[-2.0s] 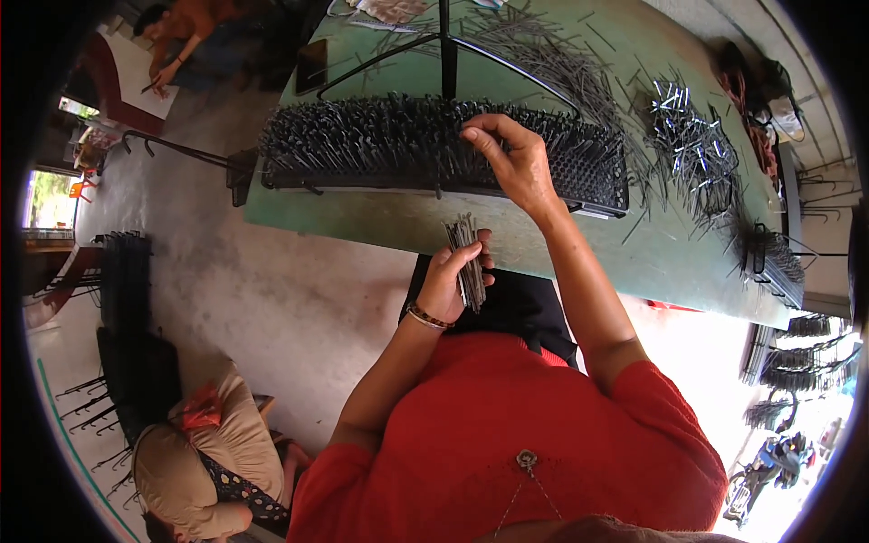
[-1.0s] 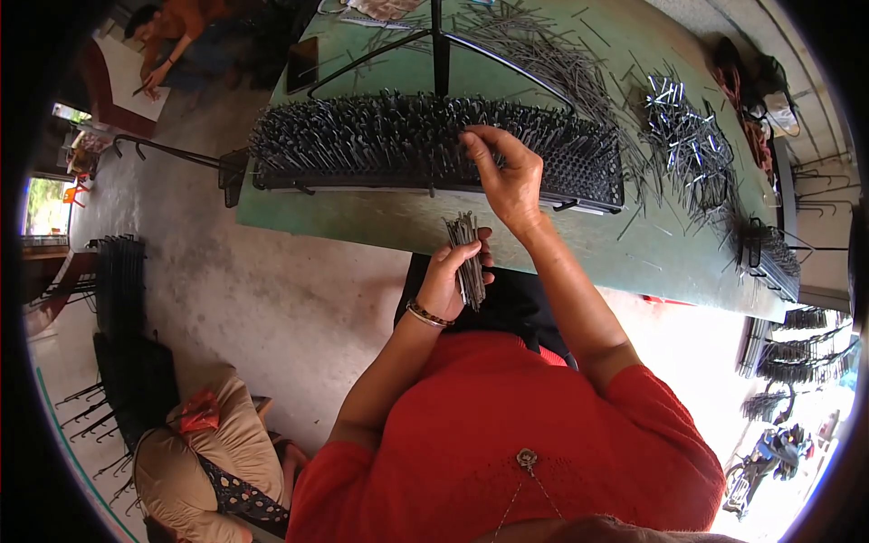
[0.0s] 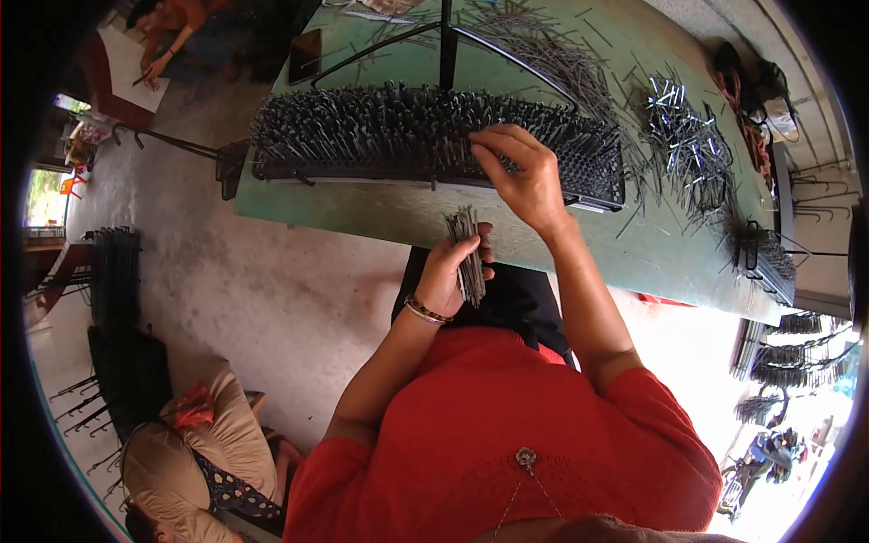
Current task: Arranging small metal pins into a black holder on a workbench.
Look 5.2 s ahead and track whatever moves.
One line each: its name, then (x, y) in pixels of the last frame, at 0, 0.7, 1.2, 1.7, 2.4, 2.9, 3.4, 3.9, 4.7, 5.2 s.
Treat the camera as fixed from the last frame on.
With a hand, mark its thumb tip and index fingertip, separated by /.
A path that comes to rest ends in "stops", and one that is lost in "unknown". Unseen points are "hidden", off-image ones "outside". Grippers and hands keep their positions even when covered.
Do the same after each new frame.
small pinch of metal pins: hidden hidden hidden hidden (512, 183) (507, 138) (504, 143) (503, 149) (506, 152) hidden
right hand: (479, 155)/(478, 142) (502, 180)/(498, 183) (501, 127)/(503, 115) (494, 155)/(496, 141) (530, 147)/(524, 148) (515, 125)/(517, 120) (511, 135)/(513, 129) (508, 141)/(509, 135) (513, 146)/(514, 138) (507, 156)/(508, 143)

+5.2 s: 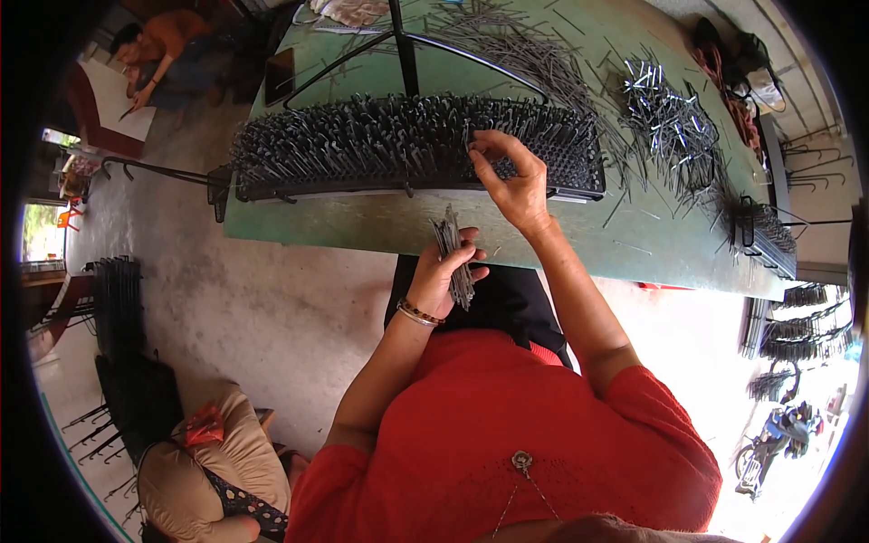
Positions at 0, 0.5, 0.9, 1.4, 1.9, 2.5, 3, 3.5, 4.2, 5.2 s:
bundle of metal pins: (455, 258) (454, 259) (465, 262) (451, 259) (438, 258) (431, 249) stops
thin metal pin: hidden hidden hidden (465, 204) (460, 143) (446, 190) (456, 192) (454, 144) hidden (450, 194)
left hand: (469, 247)/(474, 234) (467, 248)/(474, 233) (473, 250)/(486, 237) (461, 239)/(473, 231) (444, 234)/(454, 229) (443, 225)/(446, 219) (444, 228)/(445, 226) (439, 230)/(443, 229) stops
right hand: (476, 155)/(476, 142) (482, 156)/(480, 143) (469, 205)/(467, 197) (469, 181)/(466, 179) (460, 124)/(462, 118) (447, 147)/(447, 140) (459, 146)/(461, 139) (455, 126)/(463, 118) (441, 149)/(443, 140) (456, 157)/(455, 149)

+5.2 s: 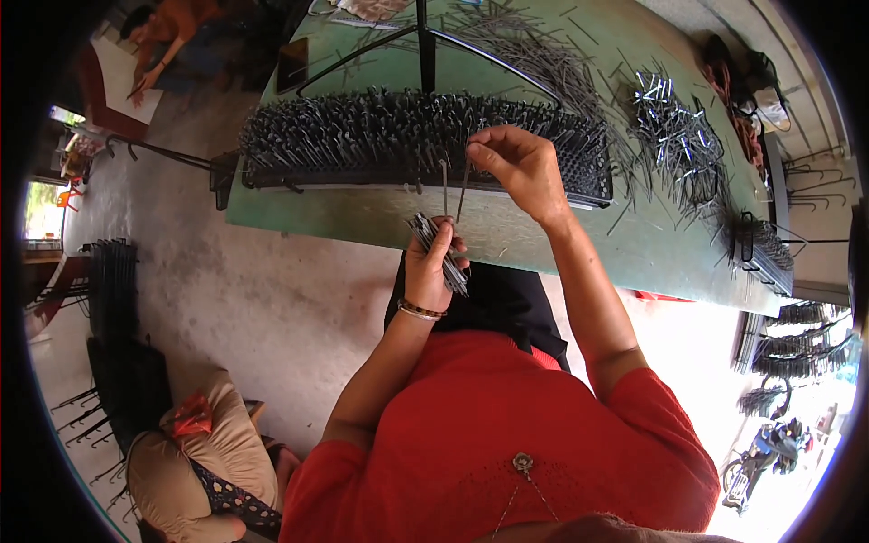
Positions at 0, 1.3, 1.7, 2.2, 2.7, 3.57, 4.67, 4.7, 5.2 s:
bundle of metal pins: (439, 252) (439, 253) (439, 252) (439, 253) (451, 255) (450, 253) (435, 231) (428, 225) (434, 210)
small pinch of metal pins: hidden (485, 167) (491, 163) (477, 169) (487, 163) (481, 142) hidden hidden hidden
left hand: (446, 226)/(449, 223) (448, 227)/(452, 223) (448, 226)/(452, 222) (448, 226)/(452, 223) (467, 231)/(473, 223) (469, 239)/(474, 232) (455, 231)/(461, 226) (451, 226)/(458, 222) (445, 206)/(447, 207)
right hand: (472, 155)/(470, 147) (469, 152)/(471, 143) (467, 152)/(472, 143) (464, 165)/(464, 154) (499, 140)/(497, 127) (495, 133)/(492, 122) (495, 125)/(496, 113) (495, 126)/(496, 114) (487, 139)/(483, 126)

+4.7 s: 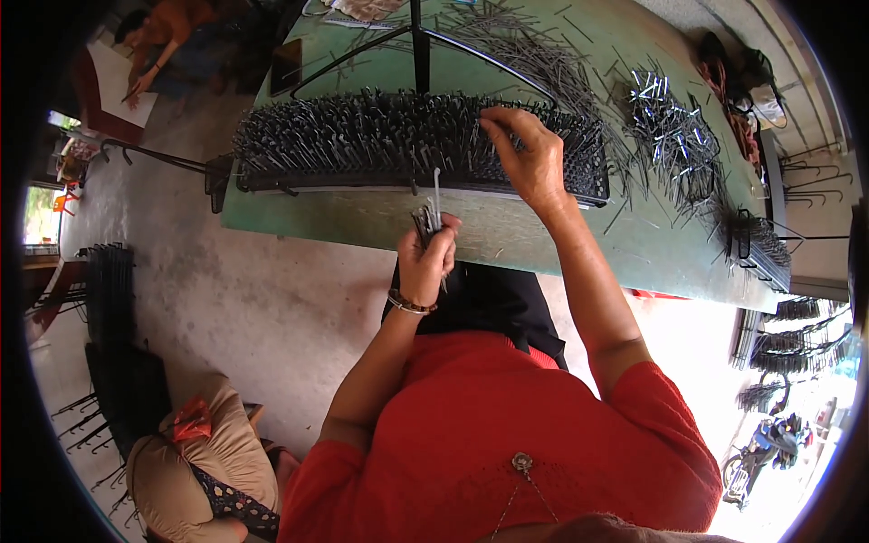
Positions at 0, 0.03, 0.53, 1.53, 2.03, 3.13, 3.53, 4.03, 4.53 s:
bundle of metal pins: (430, 233) (424, 227) (429, 212) (424, 203) (429, 203) (409, 202) (448, 220) (447, 255) (452, 257)
left hand: (450, 232)/(456, 228) (446, 228)/(453, 224) (440, 207)/(443, 208) (435, 202)/(437, 200) (438, 202)/(440, 198) (427, 202)/(432, 201) (463, 225)/(470, 221) (462, 254)/(470, 251) (472, 256)/(478, 245)
right hand: (489, 125)/(491, 114) (489, 126)/(490, 114) (481, 140)/(478, 126) (484, 138)/(479, 129) (487, 155)/(474, 143) (461, 298)/(455, 287) (522, 274)/(508, 262) (492, 154)/(487, 142) (494, 143)/(489, 132)

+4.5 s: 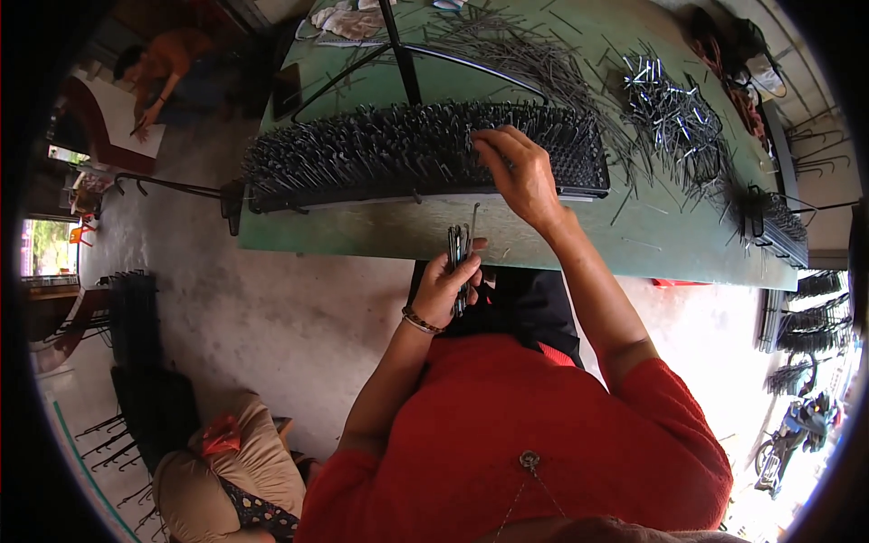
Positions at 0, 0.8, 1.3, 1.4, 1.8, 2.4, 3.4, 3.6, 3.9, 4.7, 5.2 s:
bundle of metal pins: (459, 261) (449, 265) (470, 256) (476, 251) (499, 233) (500, 243) (502, 241) (501, 236) (494, 240) (502, 251) (504, 252)
small pinch of metal pins: hidden hidden hidden hidden hidden hidden hidden hidden (533, 208) (546, 125) hidden
left hand: (477, 258)/(484, 247) (471, 259)/(473, 250) (491, 247)/(494, 241) (494, 240)/(499, 237) (512, 221)/(520, 215) (515, 240)/(519, 233) (517, 236)/(520, 226) (515, 230)/(519, 219) (512, 229)/(516, 223) (516, 244)/(522, 238) (516, 245)/(522, 240)
right hand: (486, 146)/(480, 137) (462, 163)/(459, 145) (503, 195)/(500, 190) (516, 186)/(512, 180) (547, 120)/(554, 105) (537, 122)/(542, 108) (537, 145)/(542, 135) (518, 192)/(521, 189) (549, 168)/(544, 168) (557, 121)/(557, 113) (552, 128)/(553, 116)

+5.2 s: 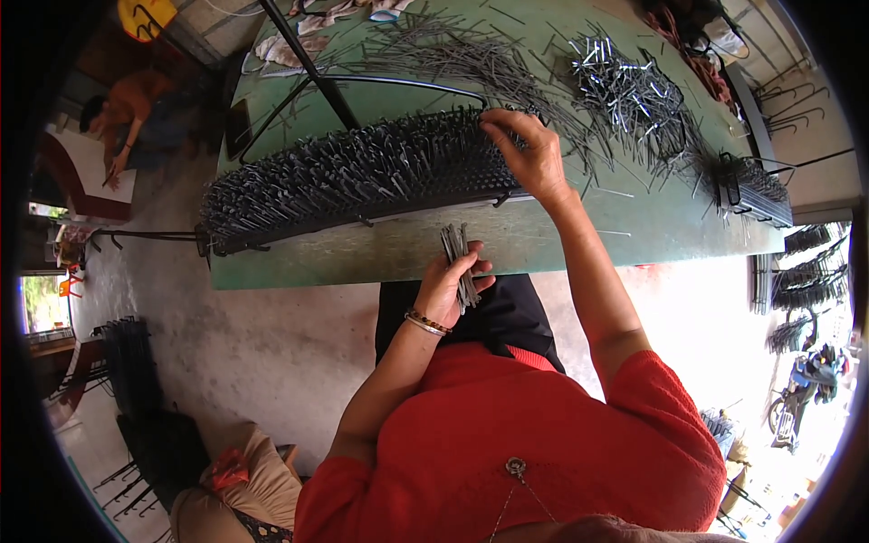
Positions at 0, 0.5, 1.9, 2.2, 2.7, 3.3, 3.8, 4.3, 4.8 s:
bundle of metal pins: (460, 263) (460, 264) (465, 268) (465, 267) (465, 257) (474, 249) (473, 255) (472, 261) (473, 262)
left hand: (471, 254)/(478, 248) (471, 255)/(478, 249) (476, 261)/(484, 252) (474, 260)/(484, 251) (470, 247)/(485, 241) (488, 238)/(494, 233) (486, 240)/(491, 237) (485, 247)/(489, 247) (484, 249)/(491, 249)
right hand: (490, 130)/(490, 118) (486, 130)/(482, 117) (479, 149)/(475, 138) (481, 146)/(480, 136) (476, 213)/(481, 210) (504, 204)/(499, 210) (520, 194)/(515, 198) (523, 115)/(522, 108) (510, 116)/(510, 106)

